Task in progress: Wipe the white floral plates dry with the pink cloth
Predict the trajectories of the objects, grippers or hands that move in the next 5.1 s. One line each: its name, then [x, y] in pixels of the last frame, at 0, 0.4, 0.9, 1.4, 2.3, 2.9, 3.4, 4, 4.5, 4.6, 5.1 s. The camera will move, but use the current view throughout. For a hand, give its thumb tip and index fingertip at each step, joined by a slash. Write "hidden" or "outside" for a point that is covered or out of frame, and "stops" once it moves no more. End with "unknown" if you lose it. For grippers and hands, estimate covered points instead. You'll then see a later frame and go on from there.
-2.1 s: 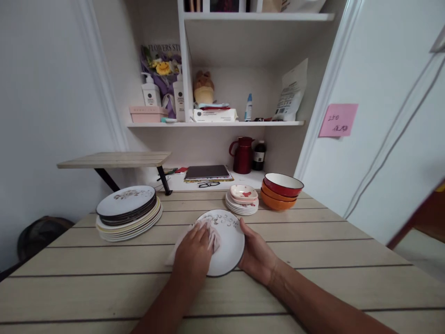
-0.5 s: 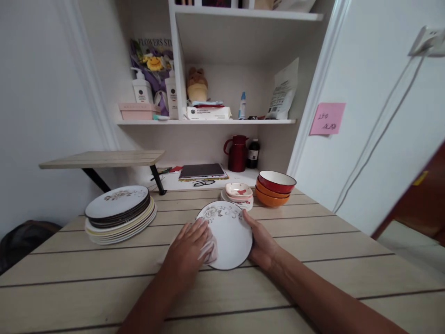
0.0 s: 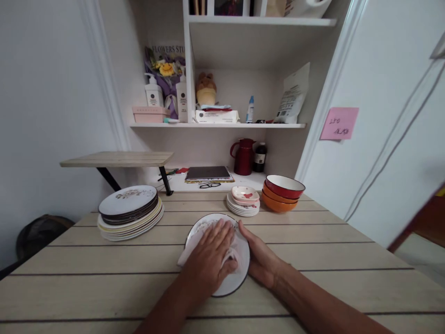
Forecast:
white floral plate: [218, 254] [229, 238] [220, 254] [220, 246] [226, 250] [221, 249] [219, 249] [220, 251] [219, 240] [220, 235] [217, 232]
pink cloth: [212, 250] [217, 260] [209, 243] [229, 262] [197, 240] [192, 239] [203, 235] [206, 235] [199, 232] [203, 239] [227, 249]
left hand: [236, 265]/[236, 231] [236, 278]/[245, 249] [225, 248]/[220, 222] [252, 291]/[257, 250] [205, 242]/[205, 221] [201, 234]/[200, 230] [227, 251]/[242, 233] [214, 243]/[224, 226] [210, 238]/[213, 219] [213, 247]/[216, 229] [240, 269]/[248, 240]
right hand: [237, 221]/[218, 229] [245, 214]/[228, 221] [238, 219]/[220, 228] [239, 219]/[223, 234] [237, 221]/[224, 229] [237, 217]/[222, 226] [234, 217]/[216, 227] [237, 216]/[216, 224] [234, 220]/[220, 223] [236, 219]/[223, 222] [237, 219]/[221, 228]

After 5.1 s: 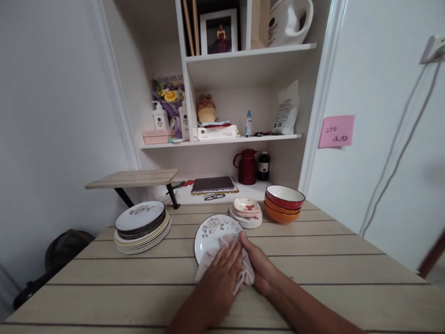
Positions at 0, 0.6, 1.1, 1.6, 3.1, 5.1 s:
white floral plate: [220, 245] [232, 247] [218, 271] [237, 246] [220, 285] [229, 240]
pink cloth: [229, 263] [210, 257] [219, 256] [220, 268] [199, 244] [198, 252]
left hand: [242, 282]/[249, 253] [222, 267]/[225, 246] [236, 277]/[235, 243] [238, 292]/[243, 261] [206, 244]/[196, 229] [215, 244]/[210, 235]
right hand: [238, 232]/[224, 241] [248, 228]/[234, 232] [237, 236]/[220, 244] [251, 226]/[238, 231] [230, 252]/[219, 248] [240, 239]/[234, 235]

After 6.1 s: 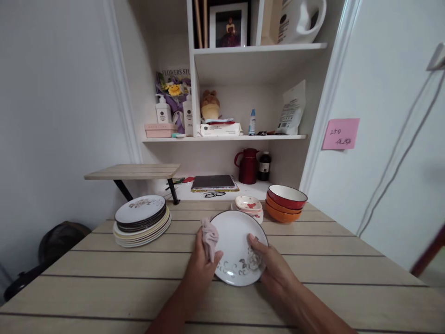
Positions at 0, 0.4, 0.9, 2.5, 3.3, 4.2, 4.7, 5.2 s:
white floral plate: [236, 248] [240, 239] [236, 244] [246, 229] [227, 254] [225, 257] [228, 253] [224, 258]
pink cloth: [209, 239] [212, 242] [208, 247] [220, 249] [226, 242] [223, 259] [220, 251] [212, 243]
left hand: [221, 252]/[205, 225] [219, 247]/[211, 235] [220, 242]/[218, 234] [221, 245]/[216, 241] [217, 259]/[217, 229] [229, 278]/[241, 260] [224, 264]/[221, 259] [214, 249]/[216, 241]
right hand: [246, 236]/[239, 237] [252, 231]/[244, 230] [249, 234]/[239, 231] [259, 228]/[249, 226] [245, 237]/[230, 238] [242, 238]/[227, 243] [246, 236]/[230, 240] [242, 238]/[226, 240]

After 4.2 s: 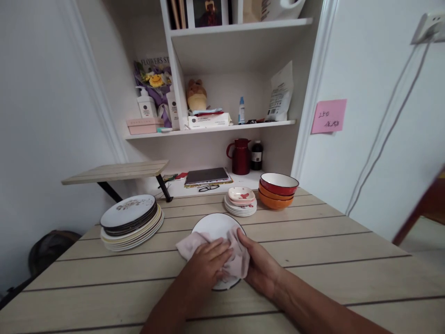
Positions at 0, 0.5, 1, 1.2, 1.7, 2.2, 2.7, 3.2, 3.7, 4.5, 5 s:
white floral plate: [219, 250] [222, 246] [218, 252] [223, 243] [225, 241] [214, 265] [221, 247] [221, 248] [218, 254] [222, 246] [219, 251]
pink cloth: [217, 253] [214, 245] [205, 238] [217, 255] [213, 248] [223, 261] [220, 258] [208, 261] [208, 264] [210, 274] [211, 272]
left hand: [224, 271]/[234, 252] [218, 257]/[215, 253] [207, 244]/[209, 235] [221, 259]/[221, 253] [205, 247]/[212, 237] [220, 260]/[232, 246] [221, 260]/[226, 256] [206, 249]/[211, 246] [206, 247]/[208, 234] [206, 253]/[209, 248] [201, 251]/[205, 236]
right hand: [235, 230]/[221, 236] [239, 228]/[223, 233] [235, 230]/[219, 234] [239, 226]/[224, 231] [242, 225]/[227, 229] [233, 232]/[215, 237] [239, 226]/[222, 232] [238, 228]/[222, 232] [235, 229]/[219, 234] [238, 227]/[224, 231] [235, 229]/[220, 234]

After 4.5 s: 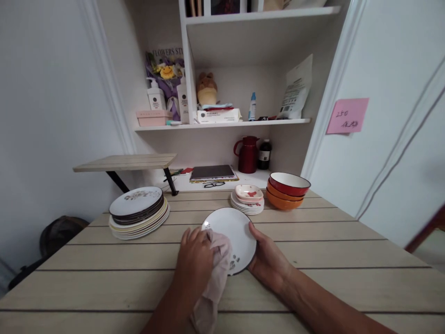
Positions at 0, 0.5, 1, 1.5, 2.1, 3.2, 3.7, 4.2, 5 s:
white floral plate: [229, 241] [225, 247] [229, 240] [223, 256] [221, 245] [221, 252] [230, 238] [223, 249] [234, 237]
pink cloth: [216, 268] [216, 266] [217, 273] [222, 263] [241, 273] [225, 256] [224, 268] [217, 246] [211, 248]
left hand: [212, 247]/[215, 242] [207, 245]/[211, 231] [211, 242]/[211, 223] [225, 262]/[230, 247] [231, 262]/[235, 252] [235, 268]/[244, 250] [229, 262]/[230, 255] [217, 246]/[217, 224] [211, 247]/[216, 242]
right hand: [246, 224]/[230, 227] [243, 226]/[226, 229] [247, 224]/[232, 226] [241, 229]/[223, 233] [242, 227]/[224, 235] [240, 229]/[226, 237] [248, 222]/[231, 228] [241, 227]/[224, 230] [250, 220]/[235, 223]

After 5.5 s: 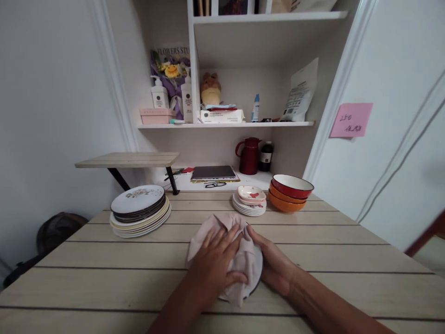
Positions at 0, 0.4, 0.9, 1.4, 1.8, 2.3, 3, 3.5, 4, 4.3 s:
white floral plate: [228, 257] [228, 263] [232, 254] [234, 240] [230, 227] [207, 219] [205, 223] [200, 225] [203, 210] [206, 202]
pink cloth: [226, 252] [212, 236] [211, 232] [189, 225] [183, 231] [190, 234] [185, 230] stops
left hand: [247, 281]/[243, 235] [211, 237]/[203, 219] [216, 228]/[214, 230] [188, 220]/[186, 222] [176, 221]/[177, 224] [185, 224]/[187, 224] [180, 221]/[182, 223] [178, 220]/[179, 222] stops
right hand: [246, 226]/[228, 233] [243, 233]/[227, 240] [246, 228]/[234, 232] [249, 228]/[243, 230] [241, 224]/[240, 222] [216, 209]/[217, 210] [219, 218]/[222, 213] [210, 238]/[213, 235] [209, 226]/[208, 227] [210, 217]/[209, 218]

